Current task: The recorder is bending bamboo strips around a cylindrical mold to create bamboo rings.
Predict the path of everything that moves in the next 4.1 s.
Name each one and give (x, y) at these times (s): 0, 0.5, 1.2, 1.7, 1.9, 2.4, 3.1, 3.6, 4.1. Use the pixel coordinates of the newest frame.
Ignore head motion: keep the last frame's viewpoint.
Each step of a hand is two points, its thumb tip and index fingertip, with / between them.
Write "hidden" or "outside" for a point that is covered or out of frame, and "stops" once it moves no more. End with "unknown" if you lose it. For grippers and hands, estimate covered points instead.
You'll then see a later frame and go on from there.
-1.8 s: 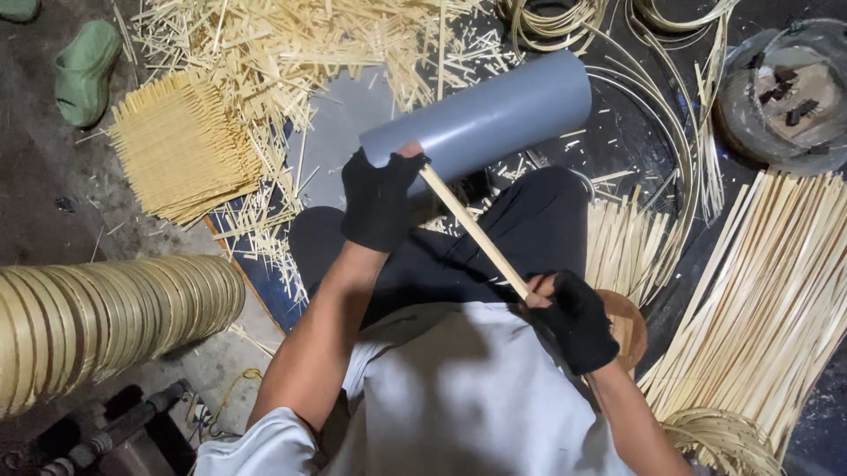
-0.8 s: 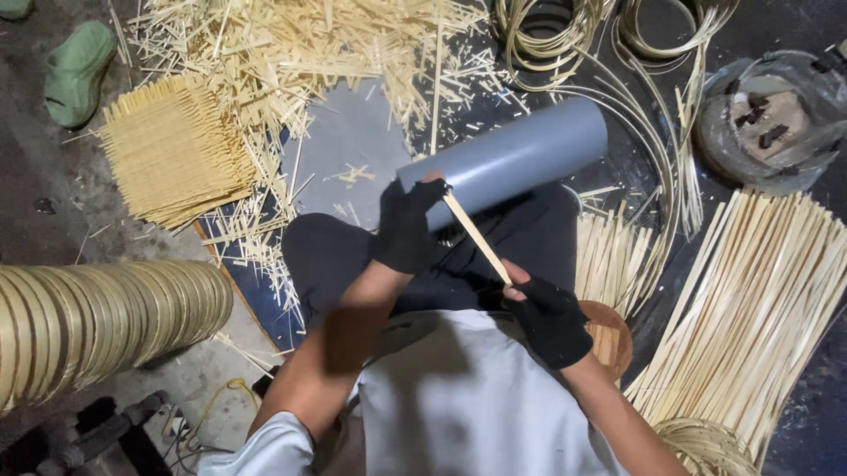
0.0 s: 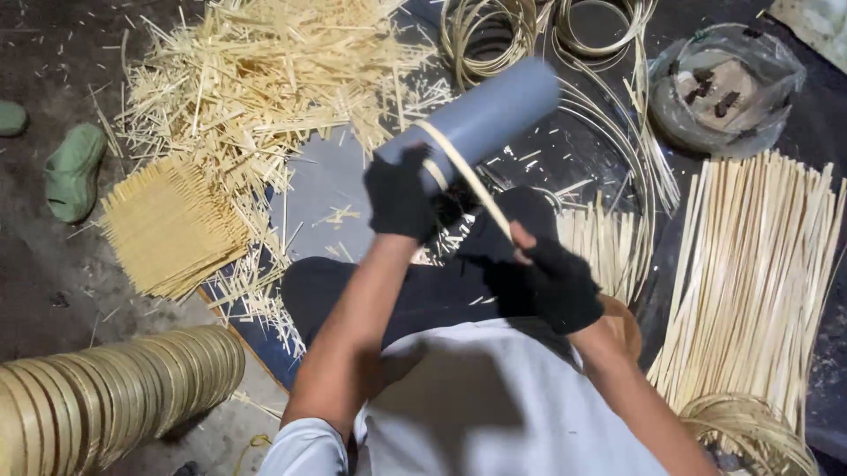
gray plastic pipe mold: (470, 127) (535, 258) (567, 199) (534, 182) (522, 224) (378, 54) (403, 273) (450, 254) (435, 258)
thin bamboo strips: (470, 178) (532, 252) (532, 213) (517, 154) (550, 186) (398, 232) (641, 175) hidden hidden
left hand: (431, 151)/(408, 141) (515, 280)/(492, 250) (508, 224)/(499, 215) (508, 227)/(497, 205) (507, 258)/(496, 242) (323, 206)/(263, 188) (362, 290)/(355, 282) (424, 255)/(408, 261) (370, 333)/(363, 329)
right hand: (528, 262)/(518, 238) (560, 262)/(575, 255) (540, 230)/(527, 225) (549, 215)/(554, 199) (586, 199)/(598, 183) (534, 276)/(560, 222) (650, 228)/(652, 231) (652, 311)/(670, 313) (660, 330)/(686, 326)

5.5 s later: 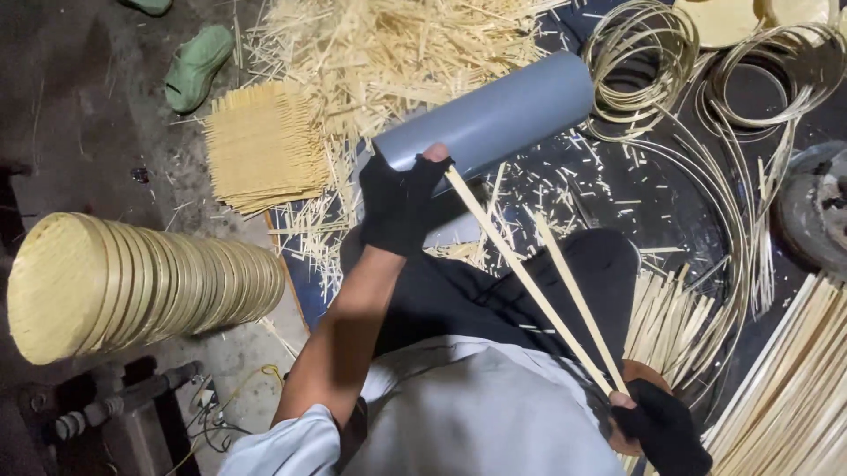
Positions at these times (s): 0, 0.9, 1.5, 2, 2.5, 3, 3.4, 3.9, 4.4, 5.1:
gray plastic pipe mold: (482, 124) (504, 164) (545, 197) (579, 178) (610, 207) (635, 343) (622, 260) (629, 250) (630, 220) (570, 263)
thin bamboo strips: (545, 291) (530, 289) (520, 271) (521, 279) (625, 204) (619, 317) (614, 259) (597, 250) (596, 196) (728, 283)
left hand: (441, 149)/(428, 138) (457, 181)/(450, 178) (471, 202)/(479, 200) (490, 243)/(491, 202) (586, 233)/(545, 189) (602, 329)/(585, 323) (606, 296)/(600, 285) (586, 264)/(576, 249) (604, 264)/(589, 236) (559, 285)/(544, 283)
right hand: (622, 399)/(622, 389) (584, 359)/(584, 355) (546, 337)/(552, 305) (550, 349)/(551, 317) (650, 282)/(662, 263) (665, 299)/(663, 286) (615, 292)/(611, 285) (621, 255)/(584, 236) (602, 266)/(610, 245) (711, 341)/(718, 346)

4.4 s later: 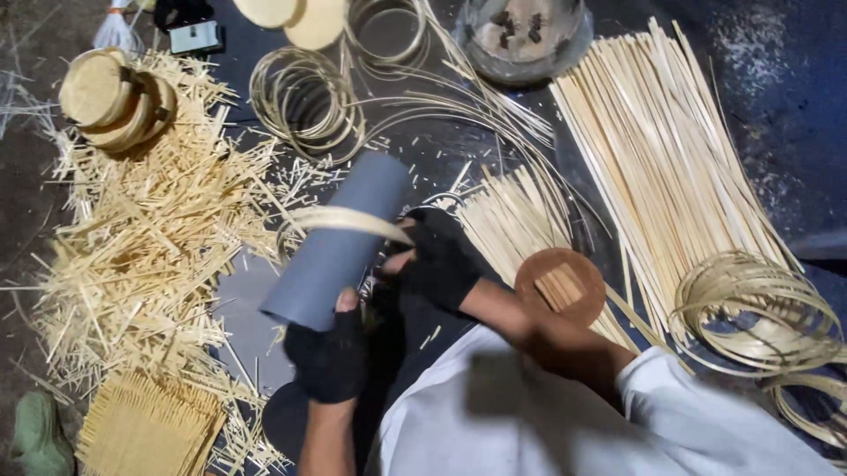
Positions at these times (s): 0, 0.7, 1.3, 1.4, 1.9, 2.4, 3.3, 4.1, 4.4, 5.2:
gray plastic pipe mold: (337, 242) (371, 285) (372, 288) (370, 291) (337, 282) (223, 290) (219, 298) (247, 291) (280, 269) (332, 265)
thin bamboo strips: (344, 219) (516, 144) hidden hidden hidden hidden hidden hidden hidden hidden
thin bamboo strips: hidden hidden hidden hidden (559, 129) (418, 277) (382, 323) (380, 332) (347, 330) (359, 326)
left hand: (351, 289)/(333, 277) (375, 311)/(374, 314) (373, 312)/(361, 305) (370, 313)/(360, 312) (308, 312)/(310, 315) (258, 336)/(207, 332) (204, 349)/(214, 343) (225, 349)/(231, 333) (255, 327)/(260, 319) (284, 327)/(294, 313)
right hand: (402, 252)/(394, 233) (549, 188)/(559, 183) (617, 259)/(630, 243) (625, 243)/(634, 235) (602, 201)/(619, 203) (526, 297)/(536, 300) (512, 301)/(520, 298) (494, 319)/(498, 311) (421, 340)/(400, 323) (415, 336)/(390, 322)

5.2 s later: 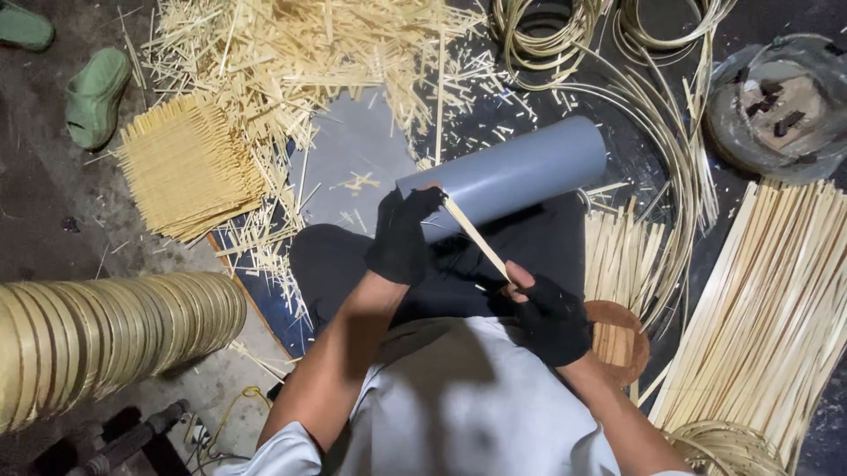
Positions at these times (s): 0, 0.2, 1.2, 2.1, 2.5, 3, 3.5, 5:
gray plastic pipe mold: (504, 177) (513, 182) (666, 391) (551, 224) (593, 193) (583, 158) (527, 231) (502, 218)
thin bamboo strips: (482, 245) (485, 247) (532, 340) (550, 217) (559, 198) (512, 183) (684, 163) hidden
left hand: (423, 192)/(434, 187) (429, 196)/(439, 191) (481, 253)/(471, 195) (542, 266)/(514, 229) (557, 234)/(522, 197) (528, 197)/(517, 185) (520, 258)/(505, 244) (472, 223)/(463, 226)
right hand: (518, 294)/(512, 265) (522, 294)/(517, 265) (578, 281)/(564, 274) (574, 260)/(586, 234) (532, 237)/(543, 220) (550, 214)/(546, 192) (681, 238)/(681, 240) (769, 377)/(783, 388)

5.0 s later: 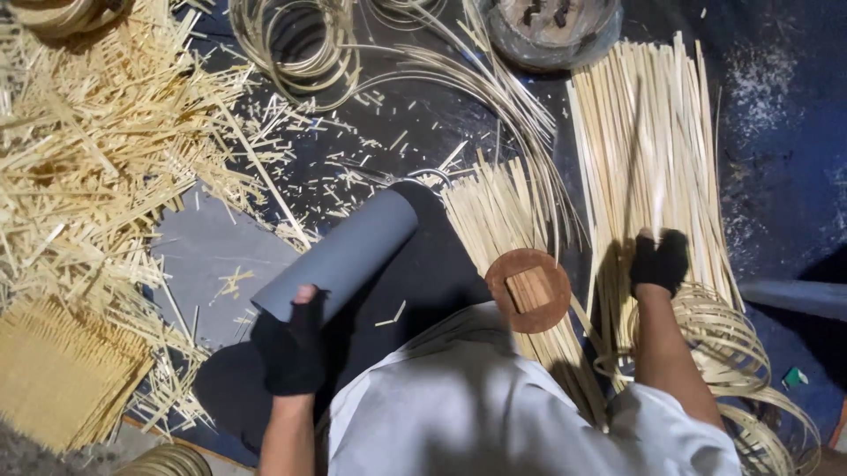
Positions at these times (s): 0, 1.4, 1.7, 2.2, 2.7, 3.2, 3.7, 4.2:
gray plastic pipe mold: (337, 260) (171, 273) (209, 254) (264, 249) (298, 235) (274, 212) (252, 199) (382, 260)
thin bamboo strips: (656, 198) (345, 299) (347, 299) (337, 308) (329, 300) (334, 300) (330, 299) (368, 256)
left hand: (308, 288)/(309, 288) (147, 316)/(163, 301) (172, 304)/(172, 295) (231, 296)/(222, 291) (233, 291)/(239, 289) (244, 294)/(238, 272) (229, 286)/(225, 267) (326, 277)/(258, 237)
right hand: (645, 231)/(659, 233) (476, 290)/(485, 287) (462, 298)/(468, 294) (402, 322)/(397, 317) (393, 321)/(378, 303) (398, 321)/(384, 299) (401, 321)/(387, 296) (383, 247)/(365, 231)

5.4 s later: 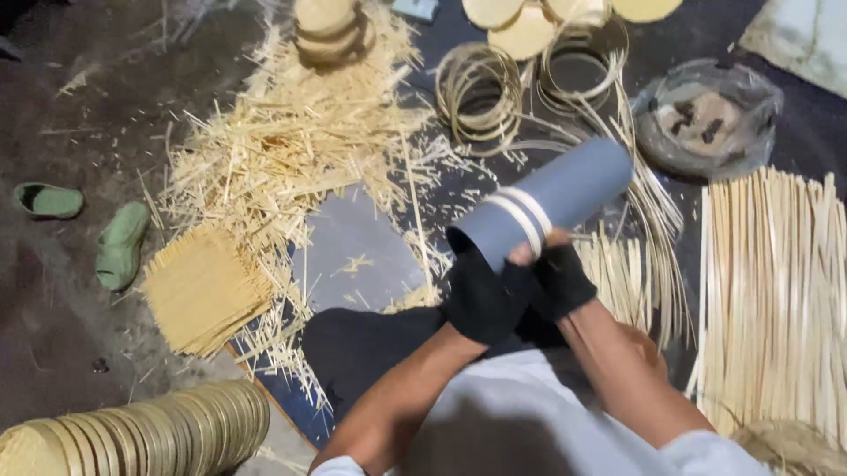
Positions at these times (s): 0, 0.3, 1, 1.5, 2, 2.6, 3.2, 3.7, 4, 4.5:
gray plastic pipe mold: (543, 202) (533, 195) (496, 261) (493, 267) (490, 267) (483, 271) (473, 270) (439, 256) (419, 226) (383, 207)
thin bamboo strips: (524, 214) (504, 215) (632, 191) hidden hidden hidden hidden hidden hidden hidden
thin bamboo strips: hidden hidden hidden hidden hidden hidden hidden (810, 343) (588, 272) (533, 289)
left hand: (528, 253)/(507, 227) (501, 229)/(478, 218) (511, 290)/(484, 288) (504, 289)/(481, 290) (501, 288)/(483, 288) (494, 291)/(472, 291) (475, 290)/(454, 278) (418, 271)/(411, 273) (391, 251)/(390, 251) (359, 230)/(347, 234)
right hand: (529, 234)/(509, 225) (500, 227)/(499, 222) (644, 258)/(642, 258) (694, 310)/(703, 318) (688, 391)/(703, 389) (687, 410)/(703, 407) (711, 408)/(727, 410) (770, 413)/(781, 419) (679, 350)/(689, 345) (641, 361)/(646, 355)

